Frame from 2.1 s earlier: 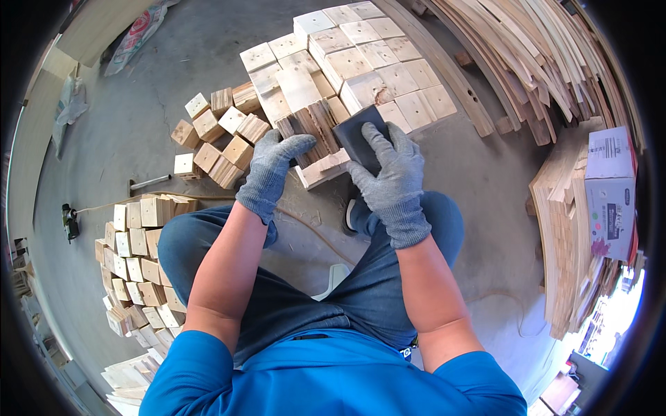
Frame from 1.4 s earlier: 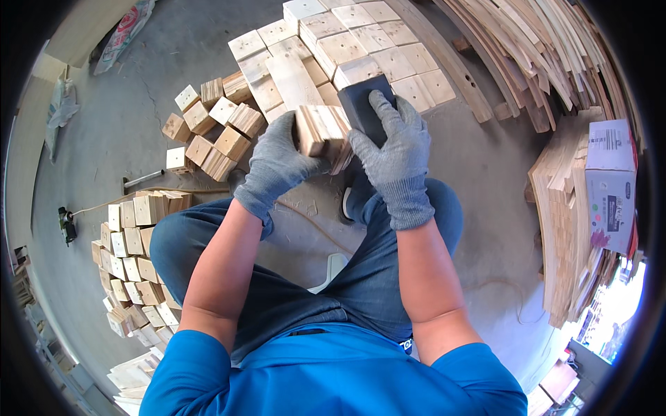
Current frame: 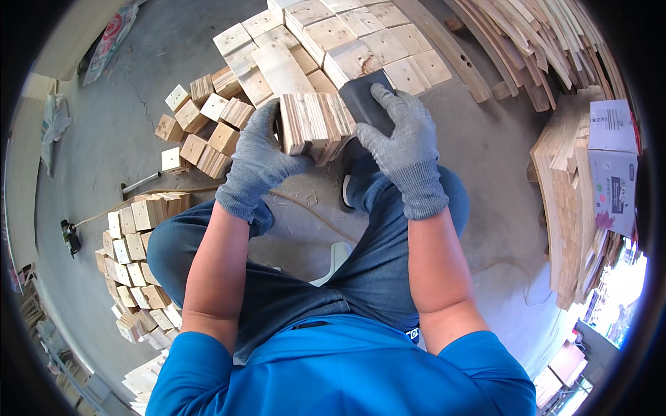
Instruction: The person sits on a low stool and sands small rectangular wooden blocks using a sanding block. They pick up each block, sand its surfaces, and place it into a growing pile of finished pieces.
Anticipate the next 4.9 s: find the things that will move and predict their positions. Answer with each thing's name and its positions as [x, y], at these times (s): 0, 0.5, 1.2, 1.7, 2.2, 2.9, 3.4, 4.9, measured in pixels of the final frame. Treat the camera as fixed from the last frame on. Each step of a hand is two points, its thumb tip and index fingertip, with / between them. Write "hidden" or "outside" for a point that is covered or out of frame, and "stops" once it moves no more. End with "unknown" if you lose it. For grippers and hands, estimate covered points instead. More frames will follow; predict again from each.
layered wooden block: [314, 126] [309, 126] [274, 120] [284, 117] [279, 113] [287, 117] [287, 125] [289, 118]
black sanding block: [369, 102] [366, 104] [359, 110] [341, 113] [334, 112] [343, 105] [340, 111] [374, 109]
left hand: [313, 158]/[291, 103] [301, 160]/[282, 100] [261, 124]/[262, 112] [269, 116]/[276, 109] [252, 114]/[269, 105] [259, 115]/[276, 108] [261, 111]/[283, 108] [280, 126]/[276, 112]
right hand: [361, 131]/[377, 91] [361, 134]/[375, 93] [353, 135]/[370, 97] [330, 141]/[351, 97] [328, 142]/[345, 96] [332, 140]/[350, 89] [341, 148]/[345, 98] [368, 135]/[383, 97]

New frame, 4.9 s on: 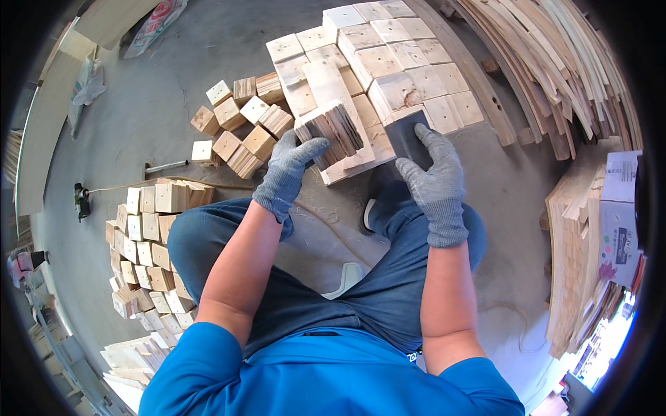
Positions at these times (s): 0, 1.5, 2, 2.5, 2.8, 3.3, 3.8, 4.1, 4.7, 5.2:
layered wooden block: [331, 135] [351, 137] [346, 141] [356, 135] [349, 139] [358, 136] [351, 131] [356, 133] [357, 134] [351, 140]
black sanding block: [411, 140] [367, 91] [353, 128] [351, 162] [337, 106] [354, 166] [343, 128] [352, 155] [358, 163] [336, 91]
left hand: [323, 141]/[319, 127] [357, 159]/[331, 120] [354, 157]/[329, 119] [359, 156]/[335, 122] [361, 159]/[337, 120] [361, 157]/[334, 120] [356, 156]/[333, 121] [349, 153]/[331, 121] [350, 154]/[331, 120] [363, 157]/[338, 119]
right hand: [402, 163]/[421, 131] [359, 110]/[371, 80] [347, 146]/[356, 113] [345, 183]/[351, 148] [332, 127]/[339, 96] [347, 186]/[354, 151] [338, 148]/[345, 114] [346, 173]/[353, 139] [350, 184]/[358, 148] [329, 113]/[337, 82]

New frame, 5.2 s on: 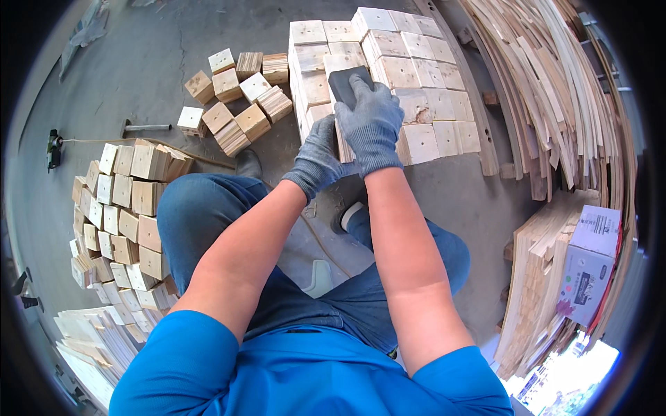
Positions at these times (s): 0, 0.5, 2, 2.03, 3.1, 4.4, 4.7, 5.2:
black sanding block: [352, 89] [348, 147] [386, 161] [386, 155] [380, 95] [361, 159] [385, 99] [438, 144]
left hand: [361, 160]/[344, 116] [351, 158]/[339, 120] [351, 161]/[336, 119] [352, 161]/[337, 119] [357, 158]/[338, 116] [345, 153]/[335, 114] [357, 160]/[338, 117] [350, 167]/[328, 109]
right hand: [339, 109]/[355, 81] [338, 167]/[353, 133] [370, 174]/[392, 146] [371, 169]/[392, 141] [369, 110]/[388, 86] [351, 179]/[368, 146] [377, 112]/[394, 87] [424, 154]/[447, 134]

